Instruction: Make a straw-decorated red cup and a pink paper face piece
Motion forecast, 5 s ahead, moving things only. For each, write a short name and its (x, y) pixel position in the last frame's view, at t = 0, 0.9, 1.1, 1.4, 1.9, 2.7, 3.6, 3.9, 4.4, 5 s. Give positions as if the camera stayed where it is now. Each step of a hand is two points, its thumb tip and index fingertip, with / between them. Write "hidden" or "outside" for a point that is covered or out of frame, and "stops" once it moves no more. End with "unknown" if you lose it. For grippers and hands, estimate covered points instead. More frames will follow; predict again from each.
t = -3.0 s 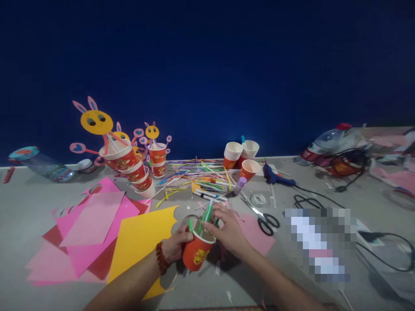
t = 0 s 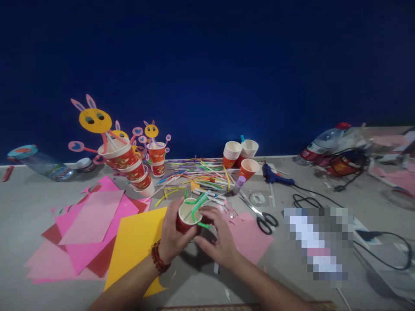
red paper cup with green straws: (188, 218) (199, 224) (198, 225) (198, 229) (200, 236) (202, 241) (204, 228) stops
left hand: (194, 223)/(183, 199) (185, 225)/(185, 207) (184, 223)/(184, 206) (190, 228)/(190, 205) (183, 219)/(196, 212) (186, 226)/(188, 227) (188, 218)/(187, 218) (191, 220)/(191, 220) (195, 222)/(192, 220) (194, 223)/(196, 225)
right hand: (196, 237)/(199, 214) (207, 225)/(209, 201) (207, 229)/(209, 202) (207, 231)/(207, 203) (212, 235)/(208, 207) (217, 238)/(206, 208) (223, 213)/(225, 202) (199, 227)/(195, 221) (201, 226)/(199, 226) (203, 221)/(203, 229)

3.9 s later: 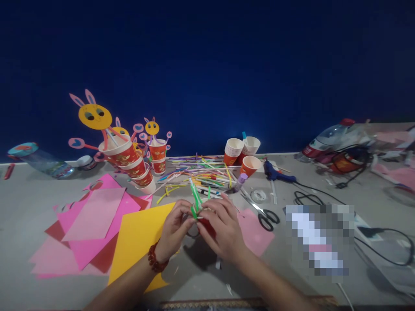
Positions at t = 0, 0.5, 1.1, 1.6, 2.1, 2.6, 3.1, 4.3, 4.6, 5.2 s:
left hand: (193, 216)/(193, 217) (197, 219)/(193, 217) (196, 220)/(198, 222) (194, 217)/(195, 224) (196, 219)/(197, 223) (195, 219)/(197, 224) (194, 217)/(195, 223) (195, 219)/(198, 221) (197, 218)/(200, 220) (195, 217)/(196, 226)
right hand: (201, 223)/(197, 217) (203, 222)/(201, 223) (204, 218)/(205, 225) stops

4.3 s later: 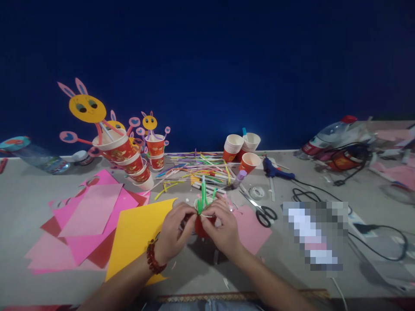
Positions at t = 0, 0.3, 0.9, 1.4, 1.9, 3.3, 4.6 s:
left hand: (193, 216)/(197, 218) (195, 215)/(199, 217) (193, 214)/(194, 223) (193, 214)/(193, 222) (172, 199)/(175, 202) (191, 224)/(197, 221) (185, 219)/(187, 219)
right hand: (204, 214)/(204, 221) (205, 214)/(204, 223) (202, 218)/(203, 224) (204, 218)/(205, 224) (206, 217)/(208, 225) (205, 226)/(200, 225) (214, 224)/(222, 204)

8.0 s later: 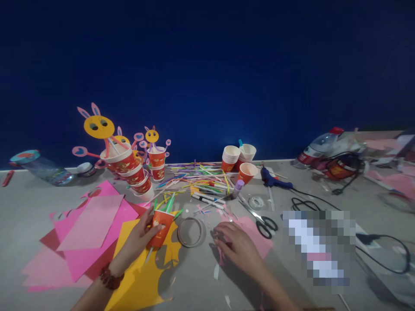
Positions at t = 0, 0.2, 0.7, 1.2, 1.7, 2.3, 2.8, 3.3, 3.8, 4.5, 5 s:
red paper cup with green straws: (160, 228) (161, 224) (172, 199) (167, 196) (151, 204) (168, 216) (168, 218) (169, 220) stops
yellow paper sheet with cutouts: (139, 262) (139, 262) (139, 262) (133, 279) outside hidden hidden (162, 255) (136, 240) (123, 248) (115, 252)
roll of tape: (190, 232) (190, 232) (190, 232) (190, 232) (190, 232) (190, 232) (190, 232) (190, 232) (190, 232) (188, 233) (169, 269)
small yellow paper scrap: (172, 251) (172, 251) (172, 251) (175, 261) (179, 275) (185, 297) (197, 267) (216, 251) (214, 246) (192, 191) (192, 191)
left hand: (159, 223)/(155, 205) (161, 220)/(158, 201) (173, 196)/(167, 180) (167, 194)/(159, 174) (151, 203)/(147, 175) (171, 214)/(169, 198) (142, 217)/(158, 216) (143, 218)/(145, 212) (112, 232)/(111, 221) unknown
right hand: (217, 239)/(212, 234) (214, 243)/(209, 238) (172, 231)/(172, 220) unknown

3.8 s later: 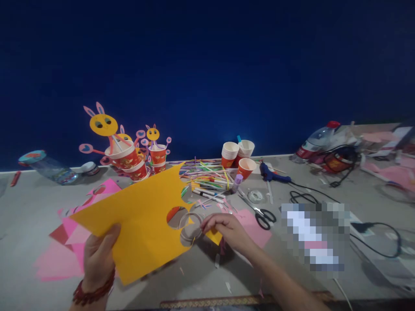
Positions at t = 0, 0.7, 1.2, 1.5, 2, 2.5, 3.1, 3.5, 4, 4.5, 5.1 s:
yellow paper sheet with cutouts: (141, 225) (129, 233) (121, 239) (141, 247) (180, 260) (163, 254) (192, 267) (209, 274) (203, 262) (198, 262) (203, 270)
roll of tape: (191, 228) (190, 225) (172, 257) hidden hidden hidden hidden (155, 259) stops
small yellow paper scrap: (215, 236) (193, 186) stops
light pink paper sheet with cut edge: (250, 228) (250, 228) (250, 228) (250, 228) (250, 228) (250, 228) (252, 224) (247, 219) (251, 224) stops
right hand: (214, 226)/(207, 233) (196, 234)/(190, 211) (174, 267)/(171, 244) (200, 233)/(198, 233) (203, 276)/(197, 235) (196, 274)/(189, 239) (219, 238)/(216, 235) (250, 237)/(239, 229) (247, 241)/(235, 231) (239, 243)/(226, 231) (240, 238)/(237, 223)

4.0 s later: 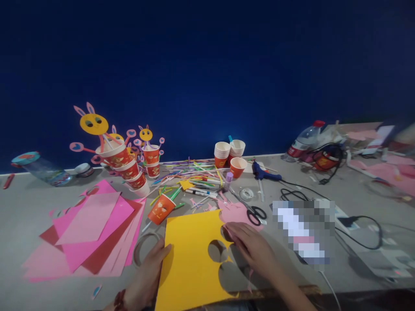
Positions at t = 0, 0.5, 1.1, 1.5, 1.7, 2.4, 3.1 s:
yellow paper sheet with cutouts: (193, 259) (187, 259) (191, 266) (199, 268) (199, 269) (195, 267) (213, 262)
left hand: (178, 245)/(180, 234) (167, 253)/(165, 233) (164, 257)/(167, 235) (167, 260)/(169, 239) (123, 229)/(120, 220) (105, 233)/(111, 222) unknown
right hand: (236, 237)/(225, 227) (229, 240)/(217, 228) (228, 234)/(226, 220) (225, 238)/(226, 216) (225, 236)/(223, 217) (223, 237)/(219, 220) (230, 231)/(228, 223)

